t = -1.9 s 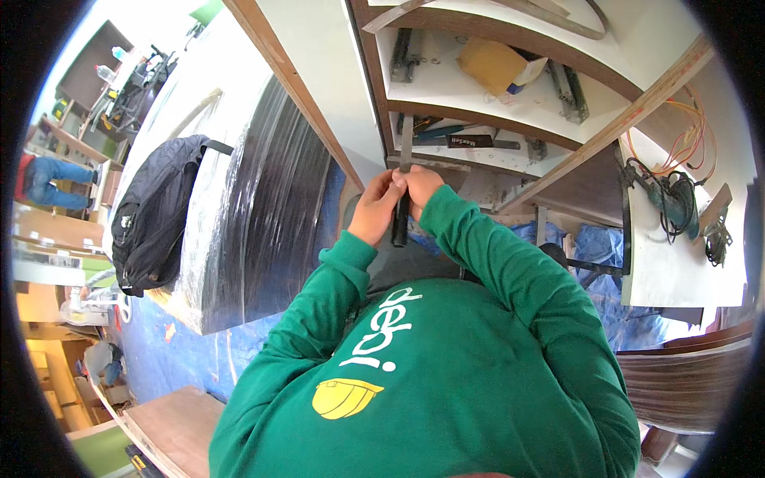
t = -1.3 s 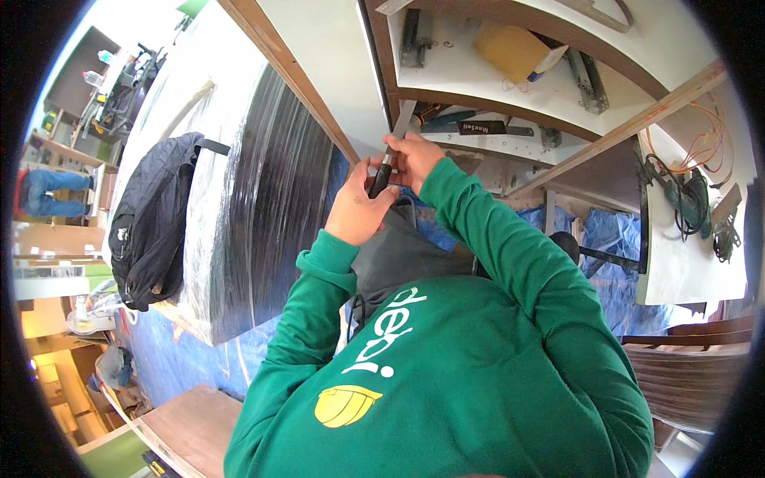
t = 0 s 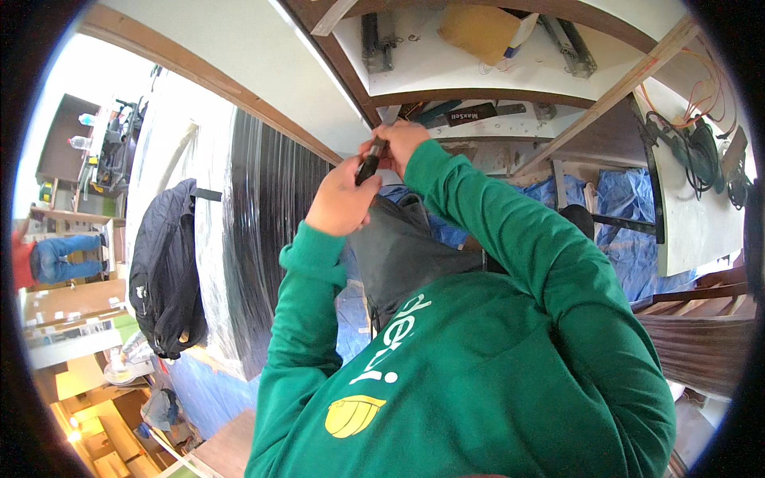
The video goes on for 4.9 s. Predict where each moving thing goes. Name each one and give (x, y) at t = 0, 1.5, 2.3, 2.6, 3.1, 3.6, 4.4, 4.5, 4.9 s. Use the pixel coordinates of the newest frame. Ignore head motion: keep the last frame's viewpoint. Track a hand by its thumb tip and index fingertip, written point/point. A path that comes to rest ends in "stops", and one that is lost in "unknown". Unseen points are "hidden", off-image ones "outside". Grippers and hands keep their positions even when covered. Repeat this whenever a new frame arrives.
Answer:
flat metal file with black handle: (379, 142) (520, 216) (525, 214) (523, 212) (510, 200) (398, 174) (372, 154) (380, 144) (385, 151)
left hand: (379, 178)/(376, 162) (422, 88)/(414, 79) (381, 95)/(384, 97) (448, 110)/(452, 110) (394, 106)/(400, 104) (371, 171)/(382, 173) (383, 182)/(382, 173) (390, 171)/(389, 164) (393, 178)/(389, 153)
right hand: (379, 126)/(374, 130) (520, 202)/(515, 206) (527, 200)/(521, 201) (524, 199)/(519, 200) (511, 184)/(505, 180) (395, 150)/(391, 152) (370, 135)/(366, 132) (376, 124)/(373, 123) (378, 136)/(375, 141)

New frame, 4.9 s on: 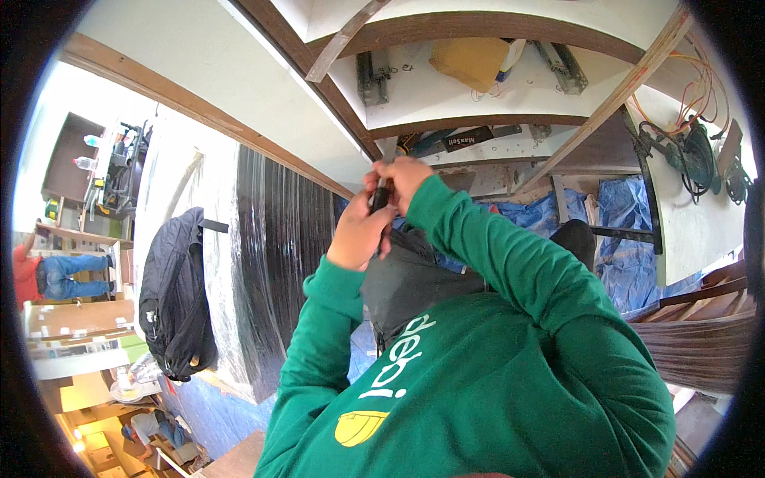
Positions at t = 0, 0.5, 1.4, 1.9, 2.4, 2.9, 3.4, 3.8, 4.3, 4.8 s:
flat metal file with black handle: (384, 182) (421, 167) (500, 201) (500, 197) (443, 198) (442, 208) (455, 204) (460, 205) (462, 186) (472, 178)
left hand: (392, 209)/(388, 184) (429, 190)/(423, 172) (441, 147)/(431, 134) (472, 144)/(474, 137) (430, 93)/(417, 91) (423, 89)/(408, 86) stops
right hand: (377, 167)/(374, 171) (411, 150)/(409, 151) (495, 184)/(490, 181) (504, 173)/(495, 164) (439, 162)/(435, 161) (443, 168)/(434, 166) (454, 159)/(447, 162) (458, 157)/(453, 162) (462, 141)/(455, 143) (479, 135)/(472, 135)

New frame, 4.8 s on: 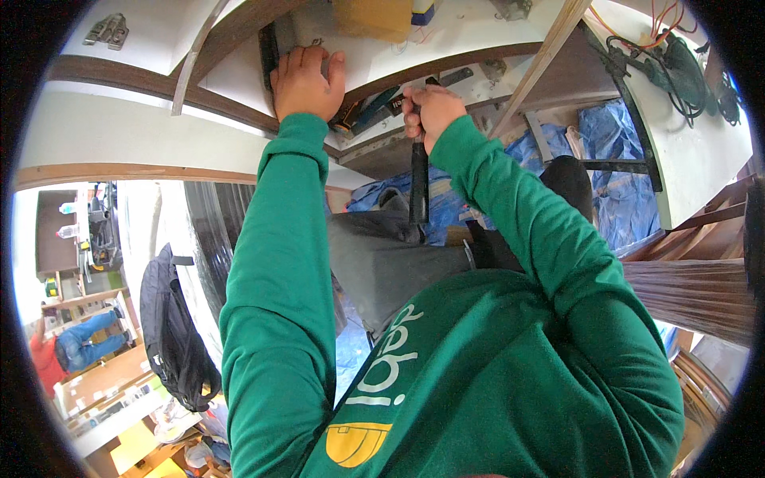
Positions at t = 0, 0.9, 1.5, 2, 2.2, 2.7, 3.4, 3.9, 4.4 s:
flat metal file with black handle: (420, 141) (429, 168) (456, 134) (402, 140) (418, 155) (452, 157) (455, 151) (462, 154) (511, 190)
left hand: (340, 57)/(325, 58) (340, 62)/(325, 64) (339, 59)/(325, 60) (338, 58)/(325, 58) (338, 57)/(325, 57) (338, 59)/(323, 56) (337, 61)/(321, 57) (337, 61)/(321, 58) (324, 77)/(320, 73)
right hand: (416, 91)/(407, 94) (426, 111)/(416, 113) (449, 99)/(450, 79) (401, 101)/(401, 89) (405, 115)/(402, 102) (449, 108)/(441, 106) (444, 102)/(437, 105) (449, 96)/(442, 104) (503, 153)/(494, 161)

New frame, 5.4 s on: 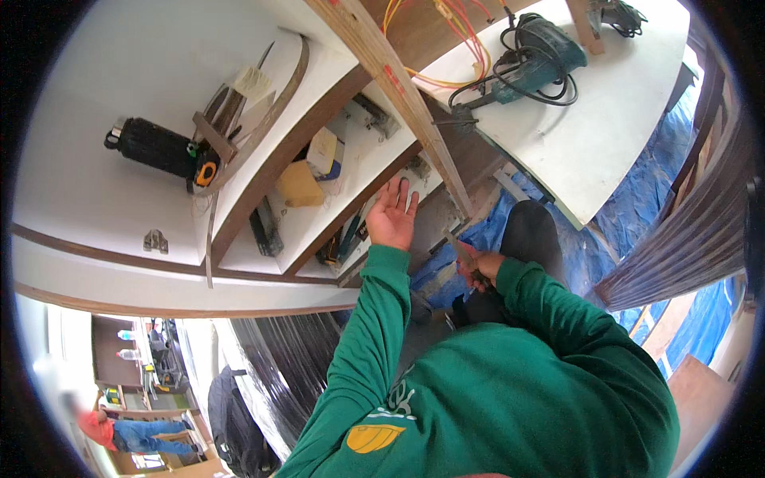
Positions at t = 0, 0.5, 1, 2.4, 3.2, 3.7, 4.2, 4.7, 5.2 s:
flat metal file with black handle: (478, 274) (433, 253) (415, 248) (403, 239) (417, 229) (394, 230) (412, 211) (415, 203) (424, 201)
left hand: (382, 191)/(387, 180) (352, 191)/(342, 185) (367, 201)/(353, 177) (352, 199)/(349, 176) (369, 202)/(356, 174) (357, 206)/(355, 176) (366, 200)/(352, 173) stops
right hand: (462, 262)/(463, 268) (425, 237)/(416, 243) (399, 210)/(393, 211) (385, 205)/(385, 208) (400, 203)/(401, 192) (380, 205)/(379, 194) (398, 188)/(395, 181) (406, 178)/(402, 174) (414, 174)/(411, 166)

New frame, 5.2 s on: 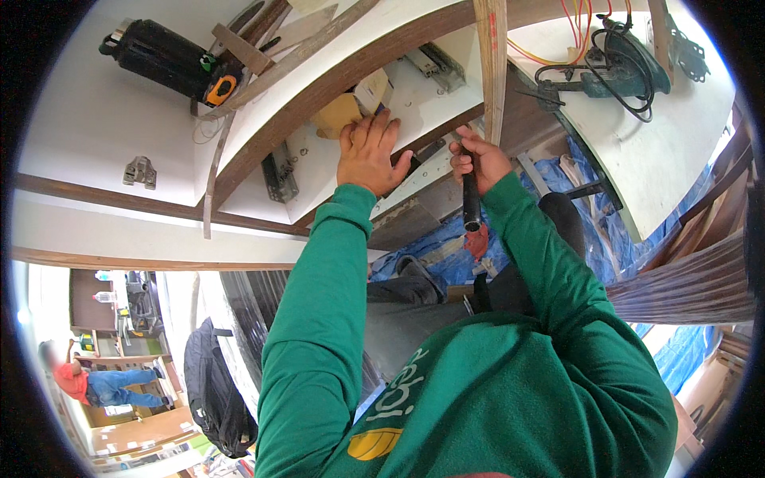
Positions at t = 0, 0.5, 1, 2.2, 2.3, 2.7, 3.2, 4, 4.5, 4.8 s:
flat metal file with black handle: (469, 168) (477, 194) (460, 222) (461, 186) (460, 188) (473, 180) (477, 171) (490, 188) (484, 183) (491, 185)
right hand: (465, 138)/(462, 129) (460, 160)/(451, 148) (450, 178)/(436, 177) (450, 143)/(440, 142) (451, 150)/(440, 148) (464, 140)/(453, 142) (466, 137)/(458, 138) (472, 161)/(462, 159) (459, 156)/(453, 157) (465, 159)/(464, 162)

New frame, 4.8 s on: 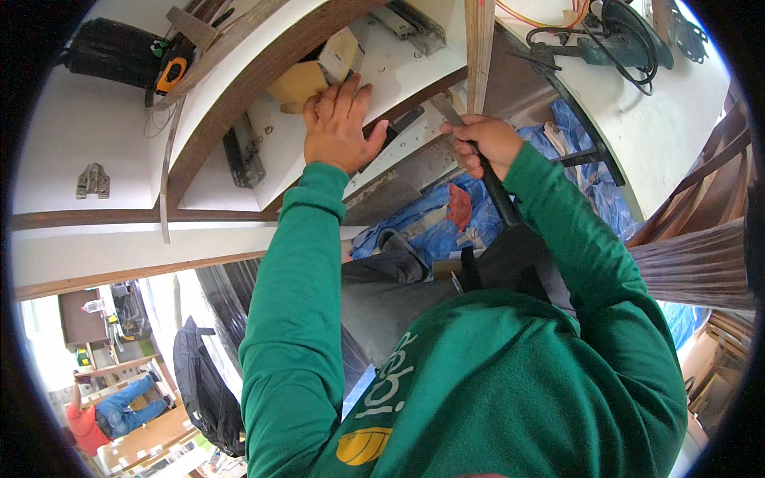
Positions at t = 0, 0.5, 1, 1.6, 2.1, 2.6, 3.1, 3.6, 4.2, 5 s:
flat metal file with black handle: (477, 155) (472, 159) (477, 182) (533, 220) (541, 215) (543, 213) (536, 212) stops
left hand: (382, 123)/(368, 87) (378, 116)/(367, 86) (373, 117)/(366, 89) (412, 116)/(446, 92) (430, 168)/(426, 170) (411, 109)/(419, 103) (359, 143)/(358, 141) (444, 99)/(445, 95) (407, 141)/(407, 144) (392, 146)/(385, 137)
right hand: (448, 127)/(447, 130) (442, 134)/(432, 134) (462, 172)/(461, 178) (529, 219)/(518, 221) (538, 213)/(526, 216) (540, 212)/(527, 214) stops

